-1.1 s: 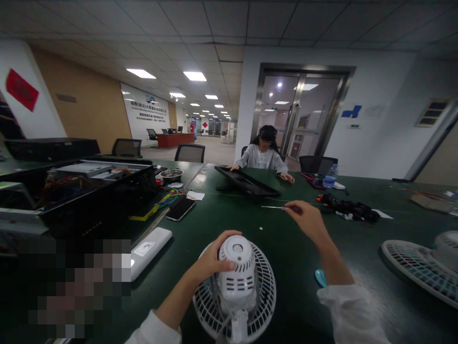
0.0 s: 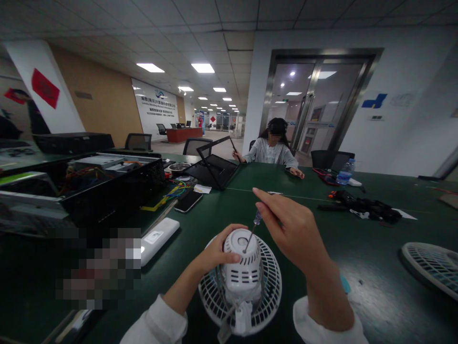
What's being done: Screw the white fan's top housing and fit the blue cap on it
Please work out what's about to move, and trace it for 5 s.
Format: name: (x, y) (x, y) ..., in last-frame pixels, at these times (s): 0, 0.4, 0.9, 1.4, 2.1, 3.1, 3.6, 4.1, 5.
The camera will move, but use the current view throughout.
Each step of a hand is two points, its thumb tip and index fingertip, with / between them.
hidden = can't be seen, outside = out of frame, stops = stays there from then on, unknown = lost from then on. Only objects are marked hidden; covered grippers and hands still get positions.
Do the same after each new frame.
small screwdriver with purple-blue handle: (255, 223) (253, 223) (252, 225) (256, 223) (245, 223) (252, 230) (246, 225) stops
right hand: (261, 205)/(251, 193) (257, 206)/(248, 195) (253, 213)/(246, 204) (255, 216)/(240, 208) (246, 213)/(234, 200) (246, 211)/(244, 213) (246, 211)/(237, 196) (251, 212)/(235, 200) (243, 217)/(236, 200)

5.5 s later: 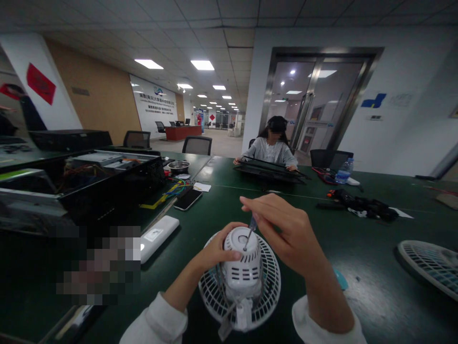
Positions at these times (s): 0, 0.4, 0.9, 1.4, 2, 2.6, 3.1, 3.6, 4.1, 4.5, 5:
small screwdriver with purple-blue handle: (253, 225) (263, 232) (246, 221) (250, 222) (251, 223) (251, 223) (250, 221) (251, 224) (250, 226) (252, 230) (251, 235)
right hand: (255, 215)/(238, 202) (266, 214)/(252, 209) (249, 211)/(232, 195) (255, 211)/(239, 198) (247, 213)/(241, 204) (257, 215)/(240, 196) (256, 211)/(244, 194) (248, 216)/(242, 205) (252, 219)/(246, 211) (254, 226)/(243, 222) (251, 238)/(239, 233)

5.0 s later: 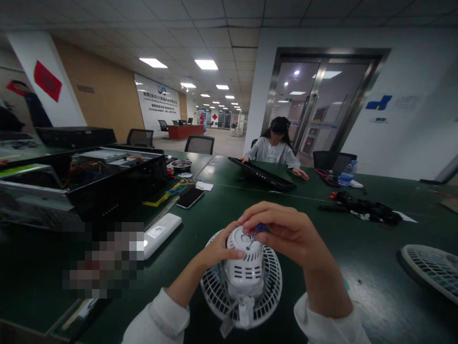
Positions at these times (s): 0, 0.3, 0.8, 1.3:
small screwdriver with purple-blue handle: (256, 233) (257, 223) (257, 228) (258, 222)
right hand: (256, 236)/(245, 232) (257, 224)/(246, 211) (268, 206)/(272, 211) (268, 210)/(255, 205)

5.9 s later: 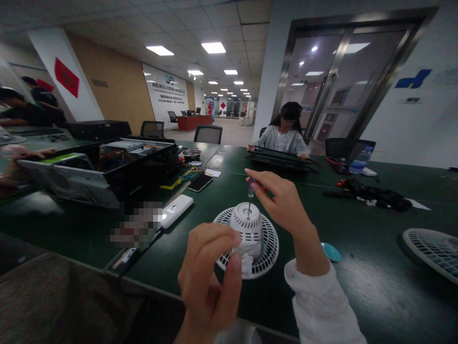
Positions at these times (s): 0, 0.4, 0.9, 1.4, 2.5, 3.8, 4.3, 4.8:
left hand: (235, 255)/(237, 240) (255, 227)/(245, 195) (252, 231)/(247, 204) stops
right hand: (253, 185)/(243, 175) (260, 184)/(250, 178) (254, 188)/(241, 175) (251, 189)/(240, 179) (246, 187)/(235, 175) (243, 191)/(236, 182) (242, 189)/(240, 183) (243, 189)/(240, 180)

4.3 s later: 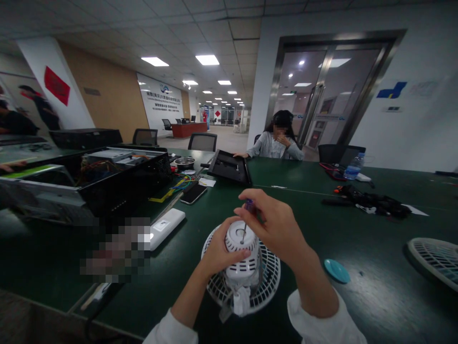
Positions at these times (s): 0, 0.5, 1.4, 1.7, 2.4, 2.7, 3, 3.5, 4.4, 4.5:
right hand: (238, 209)/(236, 201) (239, 209)/(236, 197) (234, 212)/(231, 201) (236, 211)/(228, 198) (245, 205)/(231, 191) (243, 205)/(232, 193) (237, 208)/(236, 204) (240, 207)/(239, 203) (238, 209)/(235, 204) (236, 209)/(235, 201)

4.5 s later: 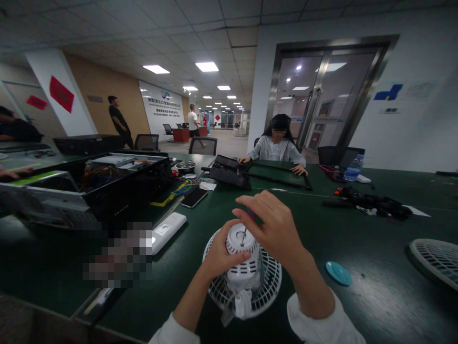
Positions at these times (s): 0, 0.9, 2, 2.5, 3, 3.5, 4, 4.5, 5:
small screwdriver with purple-blue handle: (246, 223) (244, 220) (243, 219) (245, 217) (243, 218) (244, 218) (247, 219) (252, 213) (256, 210)
right hand: (235, 212)/(235, 204) (238, 211)/(235, 202) (240, 210)/(232, 200) (245, 210)/(230, 190) (246, 212)/(229, 194) (244, 214)/(231, 194) (243, 217)/(231, 198) (247, 207)/(246, 197) (252, 203)/(252, 194)

